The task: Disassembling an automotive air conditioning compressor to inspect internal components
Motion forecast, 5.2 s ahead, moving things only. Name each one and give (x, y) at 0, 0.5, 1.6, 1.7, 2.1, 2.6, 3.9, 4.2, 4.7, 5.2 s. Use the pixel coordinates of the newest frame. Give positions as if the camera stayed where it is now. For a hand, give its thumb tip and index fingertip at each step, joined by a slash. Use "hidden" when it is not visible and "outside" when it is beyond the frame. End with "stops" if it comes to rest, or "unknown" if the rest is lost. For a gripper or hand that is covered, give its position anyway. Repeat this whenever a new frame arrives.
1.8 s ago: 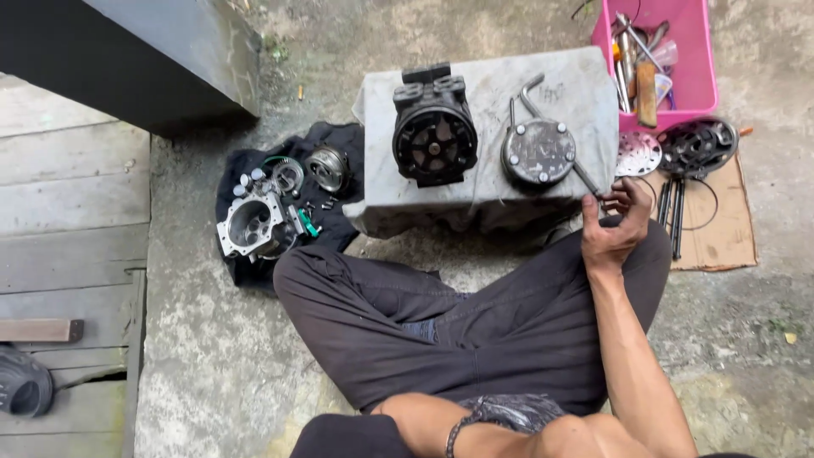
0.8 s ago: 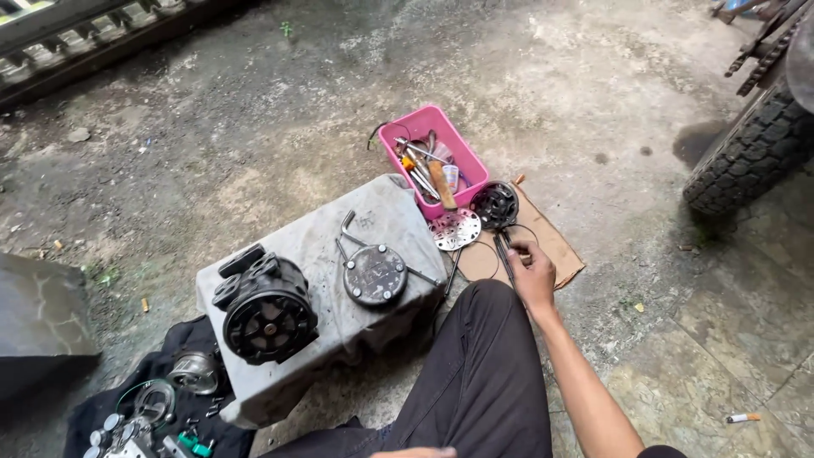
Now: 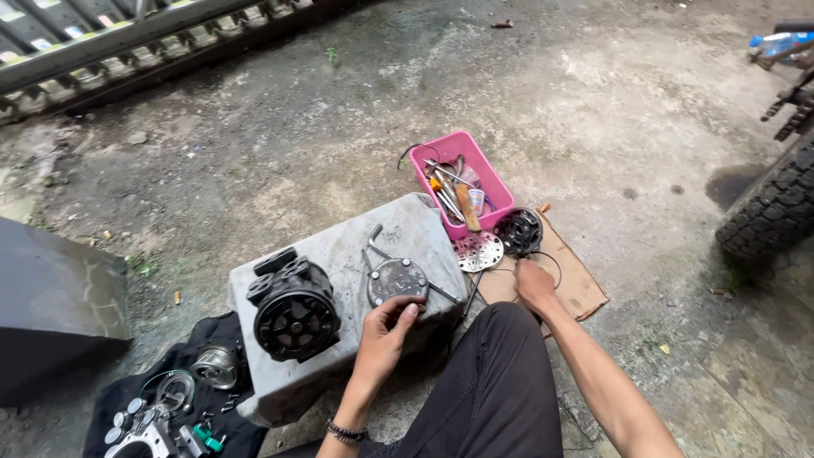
thin black rubber O-ring: (497, 286) (518, 235) (287, 314) (284, 318) (278, 321) (277, 322) (277, 322) (275, 324) stops
left hand: (416, 308)/(425, 300) (415, 309)/(424, 298) (237, 335)/(233, 329) (237, 331)/(230, 324) (230, 336)/(226, 324) (230, 336)/(226, 323) (246, 352)/(233, 332) stops
right hand: (517, 272)/(523, 273) (538, 245)/(544, 243) (323, 293)/(327, 296) (317, 294)/(321, 295) (307, 300)/(314, 300) (310, 298)/(316, 300) (321, 308)/(321, 292) (318, 309)/(319, 296) (318, 311)/(311, 305) (320, 309)/(316, 296)

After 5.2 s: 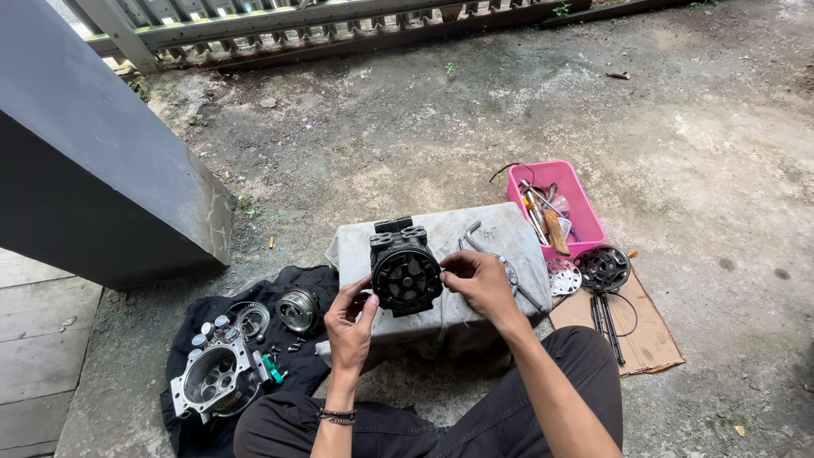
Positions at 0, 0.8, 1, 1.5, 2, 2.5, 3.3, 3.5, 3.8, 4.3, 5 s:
round metal compressor end cover: (505, 272) (505, 272) (505, 272) (505, 272) (488, 279) (488, 280) (523, 271) (520, 275) (504, 285) (462, 299) (452, 334)
left hand: (376, 295)/(370, 277) (376, 293)/(375, 278) (376, 294)/(375, 279) (375, 300)/(365, 281) (368, 310)/(359, 289) (375, 319)/(365, 298) (449, 333)/(446, 311) (471, 328)/(470, 304) (499, 326)/(500, 290) (450, 323)/(432, 305) (413, 353)/(418, 340)
right hand: (444, 277)/(443, 265) (447, 277)/(437, 262) (448, 277)/(440, 264) (454, 283)/(448, 270) (473, 322)/(504, 253) (471, 317)/(504, 249) (560, 298)/(518, 247) (571, 301)/(513, 246) (523, 321)/(492, 268) (457, 325)/(473, 272) (481, 325)/(486, 310)

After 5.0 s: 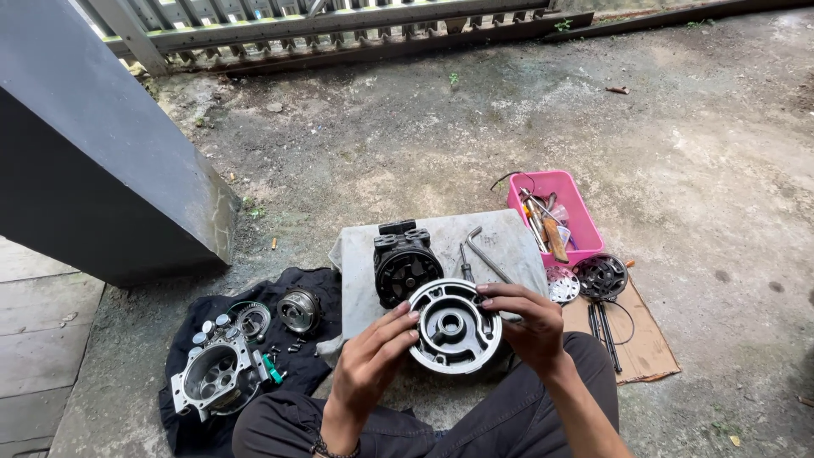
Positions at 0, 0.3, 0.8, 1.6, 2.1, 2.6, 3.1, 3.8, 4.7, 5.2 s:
round metal compressor end cover: (453, 326) (449, 329) (429, 313) (408, 287) stops
left hand: (413, 348)/(418, 335) (410, 349)/(414, 338) (404, 338)/(397, 315) (388, 304)/(374, 289) (388, 299)/(372, 286) stops
right hand: (480, 323)/(485, 308) (478, 325)/(485, 308) (460, 324)/(457, 297) (430, 297)/(445, 277) (428, 290)/(445, 271) (428, 289)/(444, 271) (429, 287)/(444, 270) (426, 285)/(445, 269) (426, 286)/(444, 270) (427, 286)/(440, 276)

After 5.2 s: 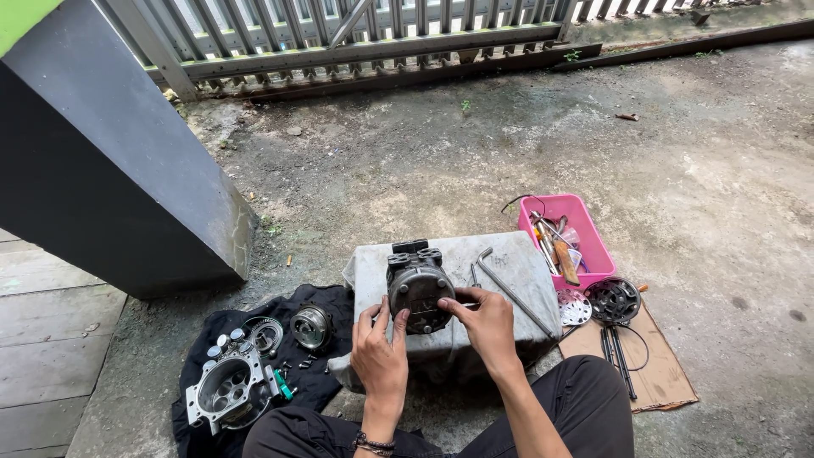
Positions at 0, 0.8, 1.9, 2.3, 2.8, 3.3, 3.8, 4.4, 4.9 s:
L-shaped socket wrench: (514, 295) (513, 291) (486, 317) (498, 328) (485, 323) (471, 321) (478, 321) (480, 344) (482, 345)
left hand: (407, 312)/(386, 301) (407, 306)/(384, 287) (433, 291)/(410, 268) (433, 291)/(407, 268) (438, 290)/(403, 249) (437, 278)/(429, 266) stops
right hand: (442, 303)/(455, 293) (499, 290)/(506, 280) (509, 352)/(504, 356) (511, 356)/(507, 355) (505, 359)/(502, 359) (494, 355)/(492, 352) (496, 353)/(494, 349) (500, 378)/(498, 376) (503, 380)/(503, 377)

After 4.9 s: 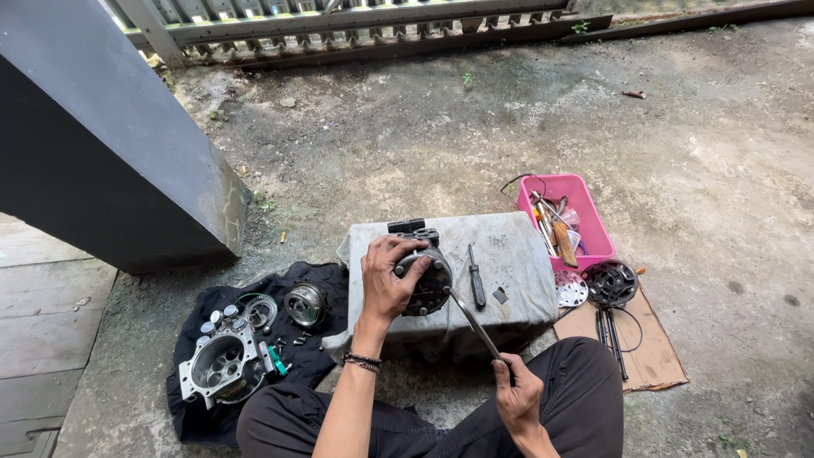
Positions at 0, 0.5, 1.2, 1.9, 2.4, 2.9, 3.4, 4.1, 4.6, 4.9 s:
L-shaped socket wrench: (476, 327) (475, 342) (453, 354) (418, 338) (461, 336) (510, 264) (507, 275) stops
left hand: (434, 258)/(429, 247) (435, 260)/(430, 246) (434, 259)/(429, 245) (410, 254)/(423, 246) (404, 251)/(423, 237) (412, 298)/(381, 240) (398, 308)/(386, 250) (418, 299)/(391, 246) (423, 304)/(392, 245) (426, 302)/(393, 245)
right hand: (496, 362)/(495, 359) (491, 370)/(491, 366) (474, 379)/(477, 373) (447, 363)/(449, 357) (481, 359)/(481, 355) (530, 287)/(533, 287) (522, 295)/(527, 290) (433, 298)/(442, 245) stops

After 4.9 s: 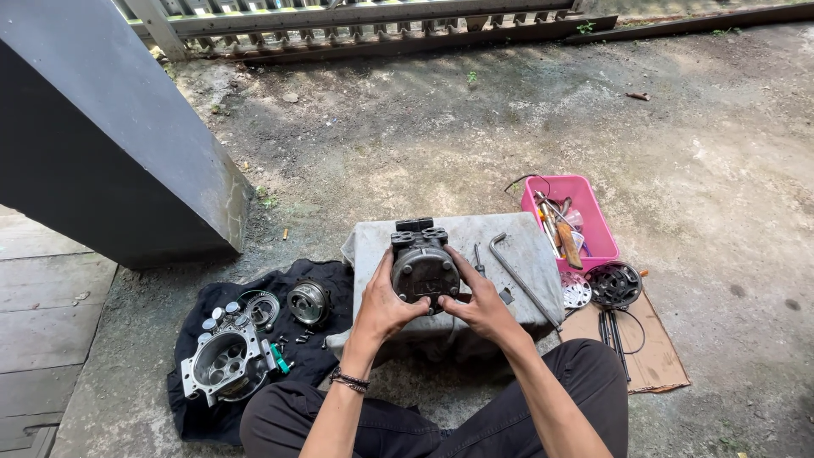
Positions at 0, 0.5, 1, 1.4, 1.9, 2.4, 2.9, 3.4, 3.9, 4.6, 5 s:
round metal compressor end cover: (426, 279) (425, 279) (424, 278) (425, 282) (427, 286) (428, 290) (426, 290) (431, 309) (426, 307) (422, 306) hidden
left hand: (431, 302)/(398, 245) (423, 304)/(395, 245) (436, 300)/(395, 243) (411, 293)/(390, 246) (421, 283)/(389, 251) (421, 295)/(399, 234) (420, 297)/(398, 246) (423, 332)/(403, 253) (406, 288)/(404, 249) (406, 286)/(398, 271) (406, 289)/(406, 274)
right hand: (442, 299)/(447, 246) (440, 299)/(446, 249) (440, 300)/(447, 249) (440, 301)/(446, 249) (454, 254)/(448, 250) (442, 297)/(445, 245) (448, 296)/(448, 245) (447, 329)/(443, 248) (439, 298)/(448, 241) (442, 301)/(440, 258) (448, 301)/(444, 267)

